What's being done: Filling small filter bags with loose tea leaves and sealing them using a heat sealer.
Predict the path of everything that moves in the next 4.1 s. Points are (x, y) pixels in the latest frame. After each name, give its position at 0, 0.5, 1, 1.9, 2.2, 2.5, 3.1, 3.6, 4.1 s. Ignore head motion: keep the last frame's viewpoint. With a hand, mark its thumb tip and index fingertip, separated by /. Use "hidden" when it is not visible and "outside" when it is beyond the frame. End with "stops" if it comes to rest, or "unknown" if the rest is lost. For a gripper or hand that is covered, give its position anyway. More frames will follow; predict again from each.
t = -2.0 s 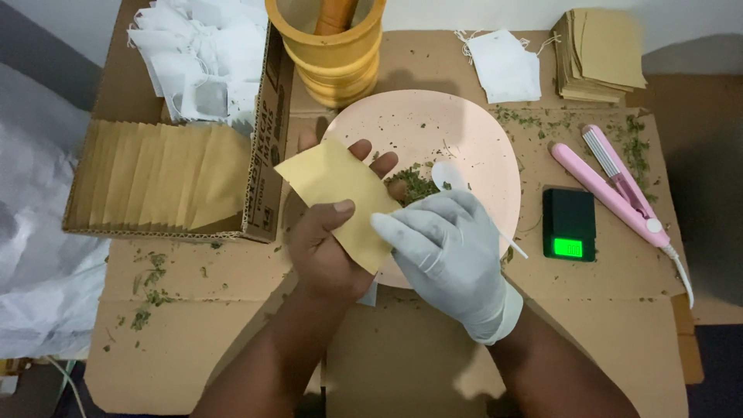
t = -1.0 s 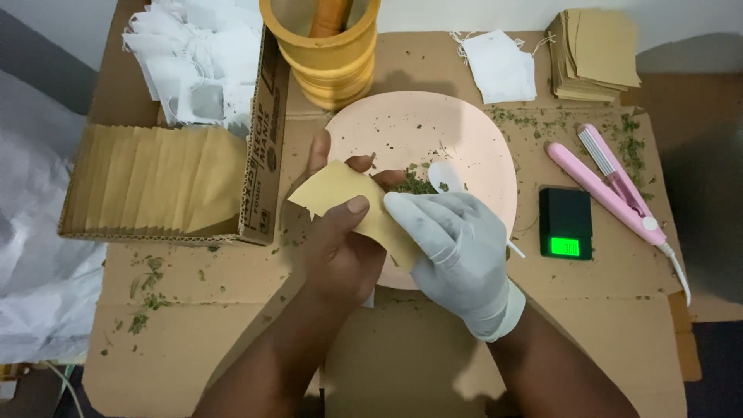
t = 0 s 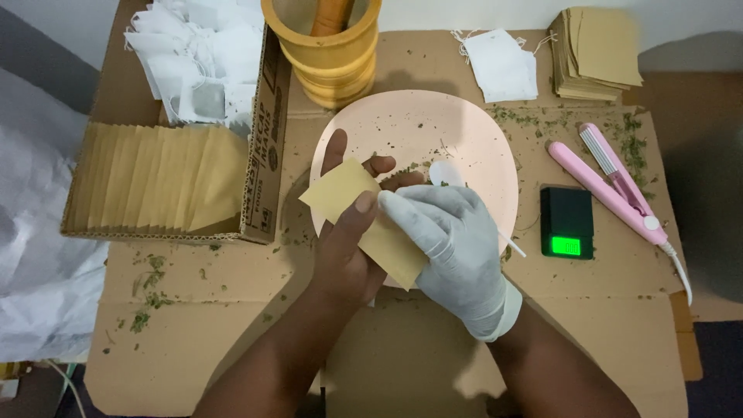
brown paper pouch: (369, 221) (366, 217) (306, 191) (335, 191) (349, 189) (355, 190) (360, 194) (363, 199) (360, 201)
left hand: (367, 198)/(340, 133) (391, 207)/(340, 137) (295, 167)/(261, 118) (301, 176)/(287, 105) (332, 176)/(311, 110) (326, 172)/(309, 114) (316, 164)/(328, 126) (324, 168)/(335, 132) (323, 164)/(332, 126)
right hand: (397, 216)/(389, 196) (399, 205)/(406, 175) (404, 229)/(391, 219) (389, 238)/(371, 221) (395, 231)/(371, 219) (399, 231)/(377, 222) (396, 227)/(379, 212) (385, 235)/(386, 213) (385, 237)/(386, 208)

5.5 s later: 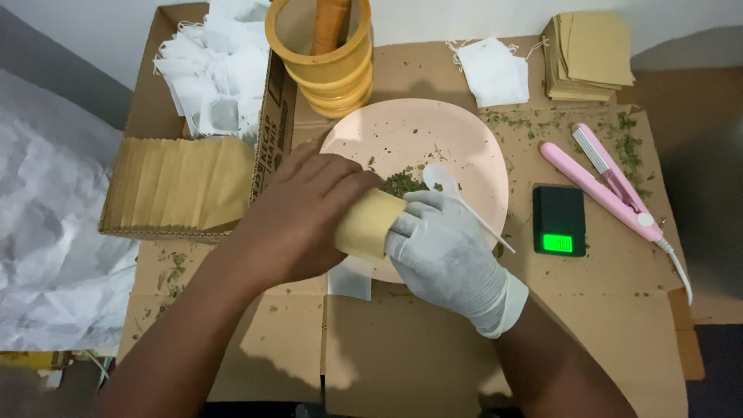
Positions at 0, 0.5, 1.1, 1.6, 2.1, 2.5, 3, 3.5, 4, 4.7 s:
brown paper pouch: (362, 221) (340, 182) (344, 194) (342, 192) (366, 195) (372, 195) (376, 197) stops
white filter bag filled with tea: (351, 279) (351, 279) (339, 270) (375, 241) (437, 180) (430, 183) (429, 181) (427, 182) (415, 185) (419, 188)
left hand: (340, 243)/(380, 184) (355, 200)/(341, 138) (356, 212)/(334, 148) (347, 211)/(331, 148) (363, 218)/(356, 154) (364, 221)/(361, 155) stops
right hand: (399, 230)/(403, 243) (422, 197)/(414, 176) (349, 259)/(348, 235) (384, 231)/(381, 230) (466, 167)/(467, 164) (455, 170)/(458, 163) (454, 170)/(456, 164) (449, 172)/(460, 169) (425, 185)/(446, 183) (427, 190)/(448, 143)

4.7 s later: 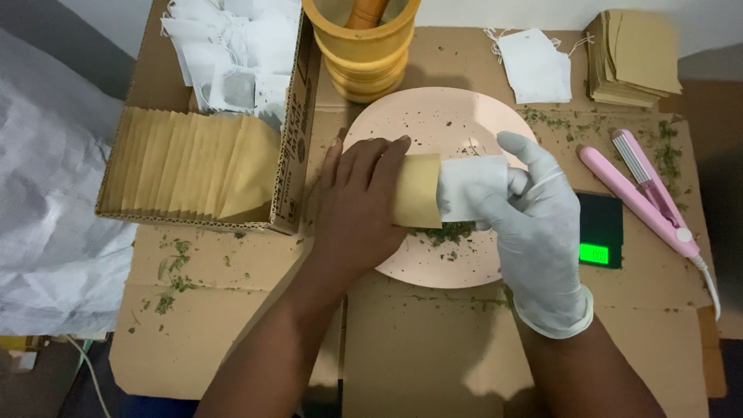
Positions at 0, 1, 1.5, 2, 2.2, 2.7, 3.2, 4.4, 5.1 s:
brown paper pouch: (412, 189) (419, 195) (424, 201) (434, 211) (438, 213) (424, 212) (420, 222) (414, 188) (410, 186)
left hand: (395, 216)/(404, 144) (398, 223)/(411, 146) (414, 216)/(422, 150) (422, 221)/(435, 160) (420, 225)/(440, 162) (402, 229)/(431, 164) (410, 246)/(441, 179) (377, 158)/(377, 106) (390, 160)/(393, 120)
right hand: (477, 190)/(500, 140) (463, 195)/(489, 143) (455, 206)/(471, 146) (459, 216)/(457, 156) (448, 215)/(442, 154) (477, 193)/(472, 152) (448, 224)/(436, 230) (463, 216)/(465, 219) (450, 207)/(436, 184)

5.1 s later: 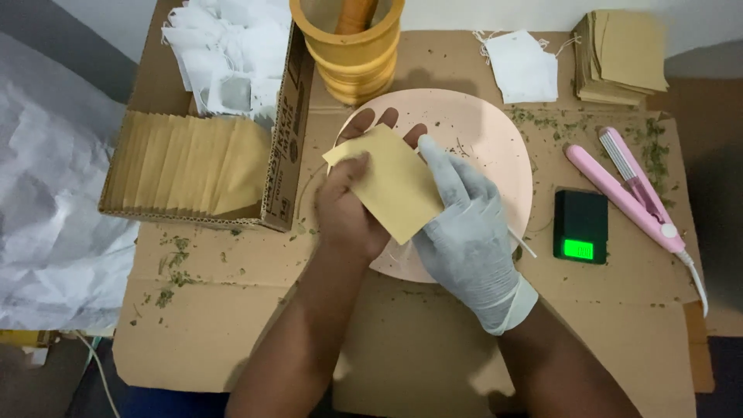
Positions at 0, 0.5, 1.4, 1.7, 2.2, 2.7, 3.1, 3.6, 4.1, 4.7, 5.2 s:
left hand: (367, 157)/(370, 119) (363, 148)/(368, 113) (347, 138)/(363, 110) (336, 140)/(363, 123) (367, 154)/(364, 114) (364, 154)/(371, 114) (353, 144)/(370, 122) (339, 144)/(357, 114) (328, 149)/(365, 117) (314, 146)/(361, 117) (308, 148)/(356, 116)
right hand: (427, 202)/(413, 180) (425, 199)/(410, 165) (415, 207)/(385, 184) (407, 214)/(382, 190) (414, 214)/(394, 183) (409, 212)/(387, 193) (409, 204)/(402, 169) (422, 215)/(406, 171) (419, 218)/(400, 172) (418, 208)/(431, 220) (412, 206)/(414, 203)

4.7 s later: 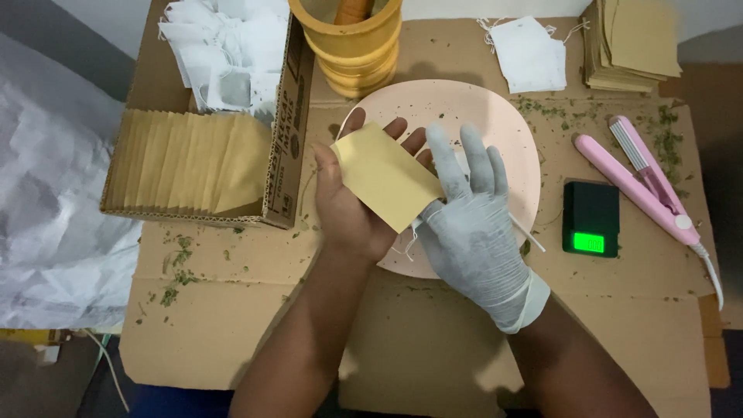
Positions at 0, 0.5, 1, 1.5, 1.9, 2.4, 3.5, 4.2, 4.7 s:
brown paper pouch: (385, 176) (382, 175) (386, 174) (394, 182) (387, 187) (384, 193) (376, 186) stops
left hand: (314, 143)/(363, 113) (309, 145)/(357, 112) (312, 146)/(362, 115) (336, 147)/(380, 116) (341, 136)/(372, 130) (321, 137)/(369, 137) (334, 144)/(351, 122) stops
right hand: (422, 205)/(436, 217) (416, 203)/(419, 200) (425, 207)/(419, 201) (441, 218)/(401, 176) (432, 210)/(385, 188) (429, 208)/(392, 192) (407, 218)/(419, 224) (407, 213)/(397, 193) (400, 214)/(406, 213)

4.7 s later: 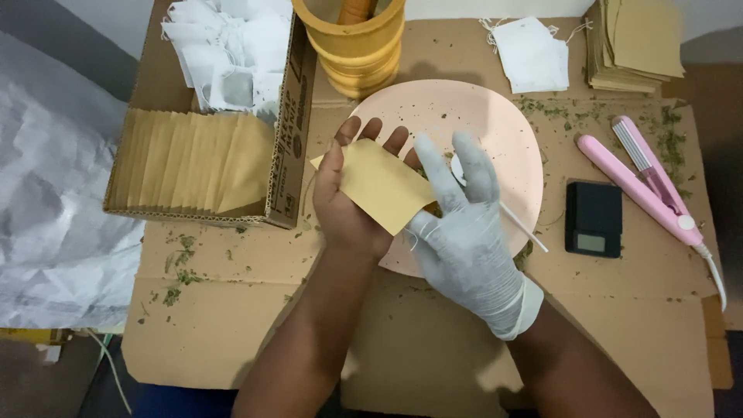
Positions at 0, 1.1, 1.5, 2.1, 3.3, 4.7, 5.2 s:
brown paper pouch: (378, 186) (377, 182) (379, 184) (406, 193) (428, 164) (455, 193) (438, 179)
left hand: (335, 142)/(356, 122) (326, 143)/(350, 121) (332, 144)/(356, 121) (361, 150)/(381, 133) (395, 157)/(371, 114) (441, 177)/(447, 171) (426, 163)/(415, 178)
right hand: (403, 213)/(409, 212) (410, 212)/(410, 216) (416, 208)/(423, 208) (440, 210)/(458, 182) (478, 183)/(517, 114) (489, 171)/(523, 110) (660, 118)/(679, 82)

